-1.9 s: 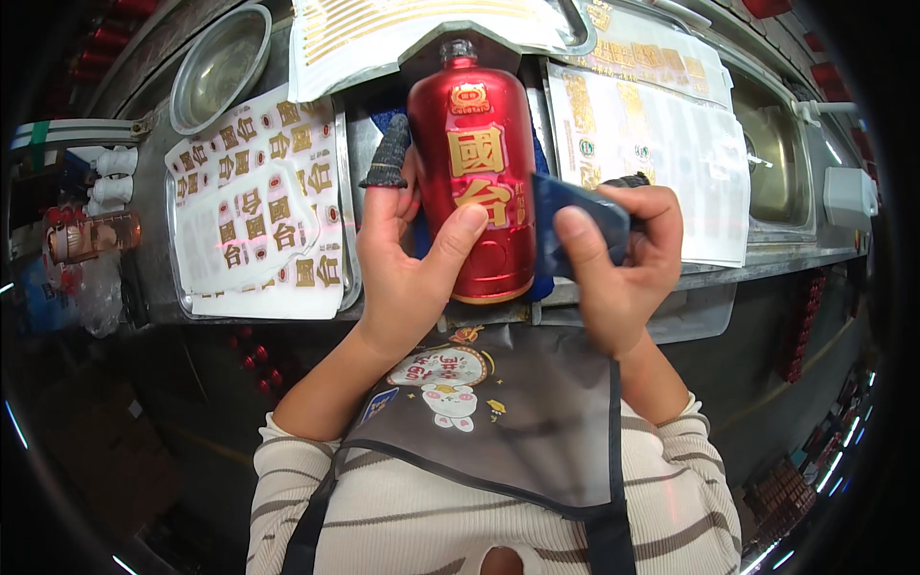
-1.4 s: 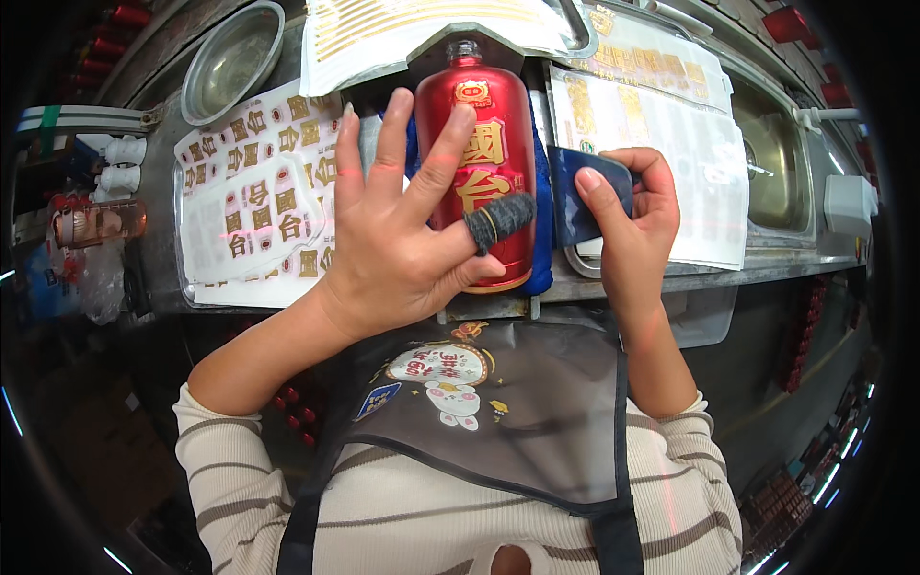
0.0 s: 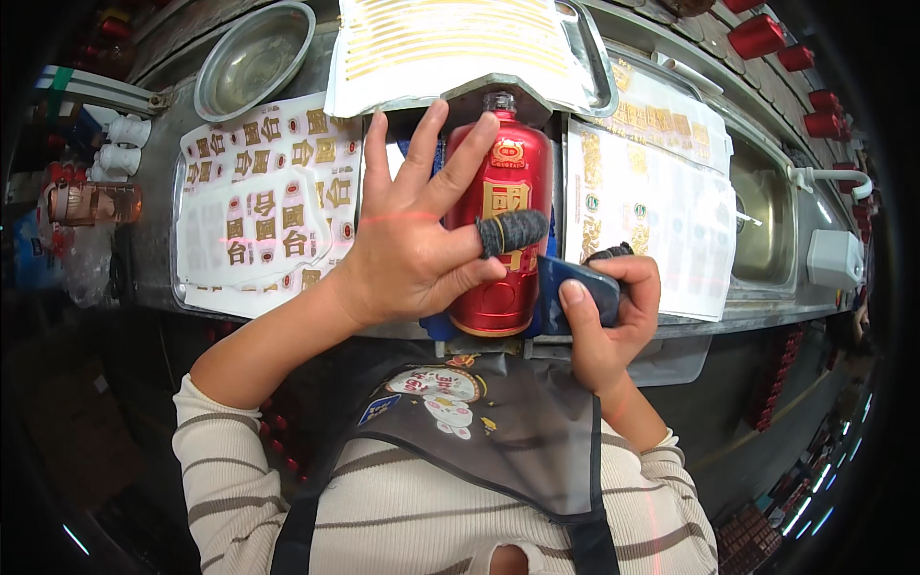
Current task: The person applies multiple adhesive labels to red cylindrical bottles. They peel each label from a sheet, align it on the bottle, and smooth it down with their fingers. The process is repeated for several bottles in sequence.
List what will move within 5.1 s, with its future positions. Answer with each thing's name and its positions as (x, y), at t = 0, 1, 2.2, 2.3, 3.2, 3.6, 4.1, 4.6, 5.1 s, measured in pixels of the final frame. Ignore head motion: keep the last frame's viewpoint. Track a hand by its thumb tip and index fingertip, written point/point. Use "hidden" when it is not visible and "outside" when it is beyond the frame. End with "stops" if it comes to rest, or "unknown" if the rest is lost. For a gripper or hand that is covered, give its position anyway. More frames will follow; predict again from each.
blue scraper card: (578, 296) (487, 316) (720, 285) (736, 286) (661, 323) (586, 351) (585, 335) (582, 330) (573, 326)
gold patterned label with green emblem: hidden hidden (685, 209) (695, 215) (642, 357) (490, 272) (500, 268) stops
left hand: (504, 265)/(482, 233) (405, 203)/(410, 172) (424, 219)/(413, 163) (410, 212)/(406, 161) (632, 346)/(602, 330) (419, 282)/(409, 258) (437, 262)/(427, 249) (441, 261)/(430, 246) (448, 260)/(432, 247)
right hand: (564, 285)/(595, 265) (507, 335)/(486, 330) (710, 248)/(747, 227) (720, 240)/(728, 237) (703, 367)/(731, 358) (557, 281)/(563, 282) (560, 268)/(566, 274) (554, 263)/(559, 264) (545, 260)/(549, 262)

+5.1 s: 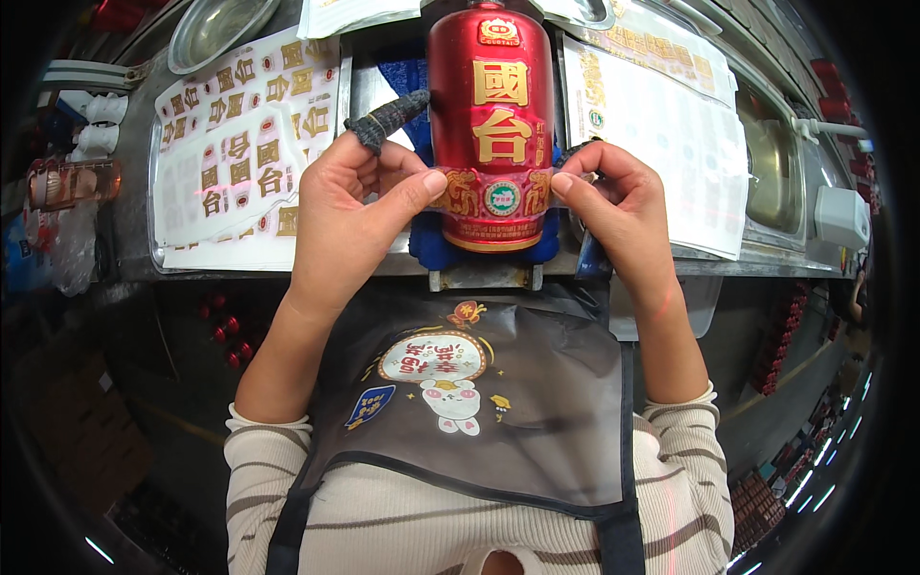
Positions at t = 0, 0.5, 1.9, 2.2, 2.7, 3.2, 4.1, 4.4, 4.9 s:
blue scraper card: (592, 254) (582, 268) (579, 284) (580, 281) (616, 233) (596, 213) (604, 227) (515, 268) (574, 216)
gold patterned label with green emblem: (500, 197) (502, 196) (517, 192) (523, 190) (514, 191) (517, 191) (519, 177) (534, 173) (523, 175)
left hand: (440, 175)/(421, 163) (467, 192)/(430, 109) (472, 222)/(444, 130) (451, 192)/(435, 118) (468, 206)/(438, 113) (480, 193)/(455, 123) (505, 272)/(494, 230) (465, 272)/(436, 263) (484, 229)/(449, 137)
right hand: (555, 178)/(559, 182) (551, 180)/(562, 140) (534, 218)/(554, 135) (546, 210)/(559, 136) (611, 155)/(599, 135) (586, 187)/(606, 171) (582, 225)/(607, 203) (528, 295)/(489, 281) (561, 208)/(583, 177)

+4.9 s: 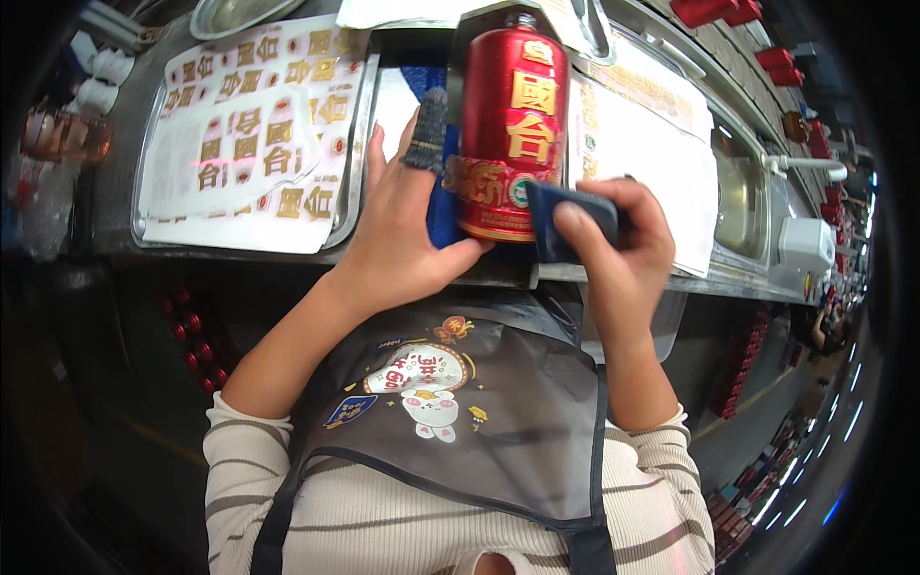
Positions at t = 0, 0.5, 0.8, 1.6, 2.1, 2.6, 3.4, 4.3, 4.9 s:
blue scraper card: (569, 223) (520, 336) (599, 255) (549, 240) (434, 259) (568, 219) (544, 265) (513, 199) (578, 221)
gold patterned label with green emblem: (519, 190) (523, 176) (513, 192) (517, 196) (524, 188) (530, 191) (488, 188) (469, 196) (495, 197)
left hand: (481, 234)/(463, 141) (511, 247)/(471, 134) (522, 244)/(495, 139) (498, 185)/(482, 143) (398, 166)/(408, 109) (482, 260)/(533, 168) (494, 182)/(455, 118) (503, 244)/(454, 126) (482, 237)/(450, 131)
right hand: (558, 214)/(579, 189) (512, 311)/(479, 256) (599, 250)/(599, 213) (533, 232)/(546, 204) (447, 292)/(409, 271) (560, 248)/(559, 213) (513, 190)/(552, 177) (515, 188)/(538, 158) (570, 193)/(580, 189)

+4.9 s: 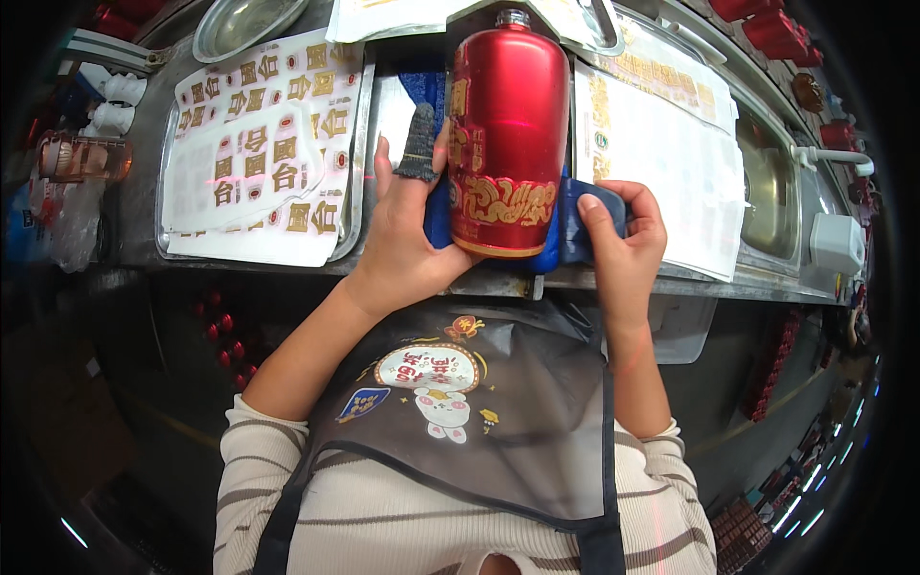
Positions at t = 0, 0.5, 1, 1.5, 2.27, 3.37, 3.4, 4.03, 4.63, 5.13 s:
red bottle with gold characters: (507, 139) (509, 137) (508, 134) (513, 130) (517, 133) (293, 324) (278, 353) (303, 377) (301, 383) hidden
blue scraper card: (592, 221) (606, 215) (535, 227) (527, 275) (548, 202) hidden hidden hidden hidden (678, 257)
gold patterned label with green emblem: (503, 200) (506, 206) (511, 201) (533, 203) (511, 217) (357, 326) (330, 349) hidden hidden hidden
left hand: (493, 240)/(451, 135) (497, 244)/(491, 156) (473, 235)/(482, 171) (524, 240)/(548, 134) (396, 143)/(397, 76) (226, 344)/(227, 337) (226, 365)/(229, 361) (301, 381)/(303, 383) (286, 379)/(291, 385) outside
right hand: (582, 192)/(594, 186) (603, 193)/(616, 185) (536, 254)/(529, 228) (546, 274)/(543, 251) (560, 182)/(577, 161) (401, 251)/(294, 297) (384, 241)/(281, 289) outside (586, 133)/(590, 66) (686, 207)/(711, 172)

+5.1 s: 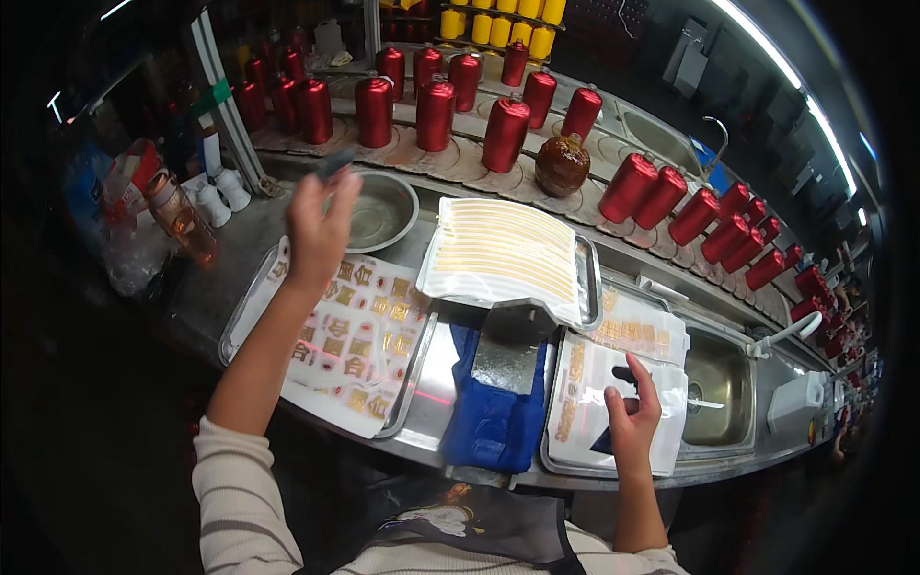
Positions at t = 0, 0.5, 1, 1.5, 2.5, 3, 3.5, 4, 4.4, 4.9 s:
blue scraper card: (607, 441) (607, 442) (592, 426) hidden hidden (537, 376) (504, 288) (586, 261) (483, 444) (475, 444)
plain red bottle: (434, 115) (441, 121) (464, 128) (420, 293) (435, 333) (419, 318) stops
thin gold strip label: (503, 266) (503, 266) (503, 266) (503, 266) (503, 266) (503, 266) (422, 230) (554, 264) (440, 412) (440, 401)
left hand: (342, 178)/(338, 172) (466, 81)/(445, 84) (466, 83)/(457, 89) (427, 177)/(438, 197) (441, 298)/(403, 289) (375, 251)/(347, 247) (369, 226)/(352, 220) (471, 202)/(477, 180) (392, 378)/(390, 342) (393, 374)/(388, 342)
right hand: (607, 394)/(626, 356) (616, 408)/(632, 382) (594, 388)/(609, 362) (434, 367)/(453, 275) (462, 420)/(483, 346) (519, 336)/(519, 293) (486, 247)/(474, 213) (534, 224)/(540, 241) (451, 397)/(457, 399) (450, 388)/(456, 398)

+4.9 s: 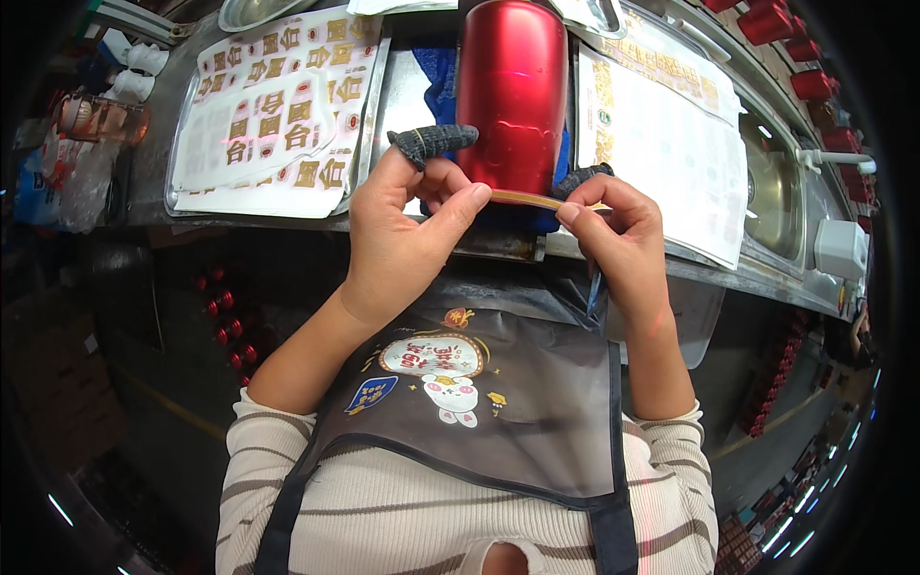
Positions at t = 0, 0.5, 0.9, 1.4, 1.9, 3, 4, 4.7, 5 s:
thin gold strip label: (525, 198) (529, 206) (533, 207) (547, 205) (545, 207) (502, 201) stops
left hand: (481, 191)/(466, 142) (487, 198)/(472, 143) (486, 195)/(473, 146) (503, 216)/(458, 144) (464, 216)/(450, 167) (477, 242)/(495, 212) (478, 232)/(491, 205) (465, 239)/(455, 203) (480, 238)/(484, 205)

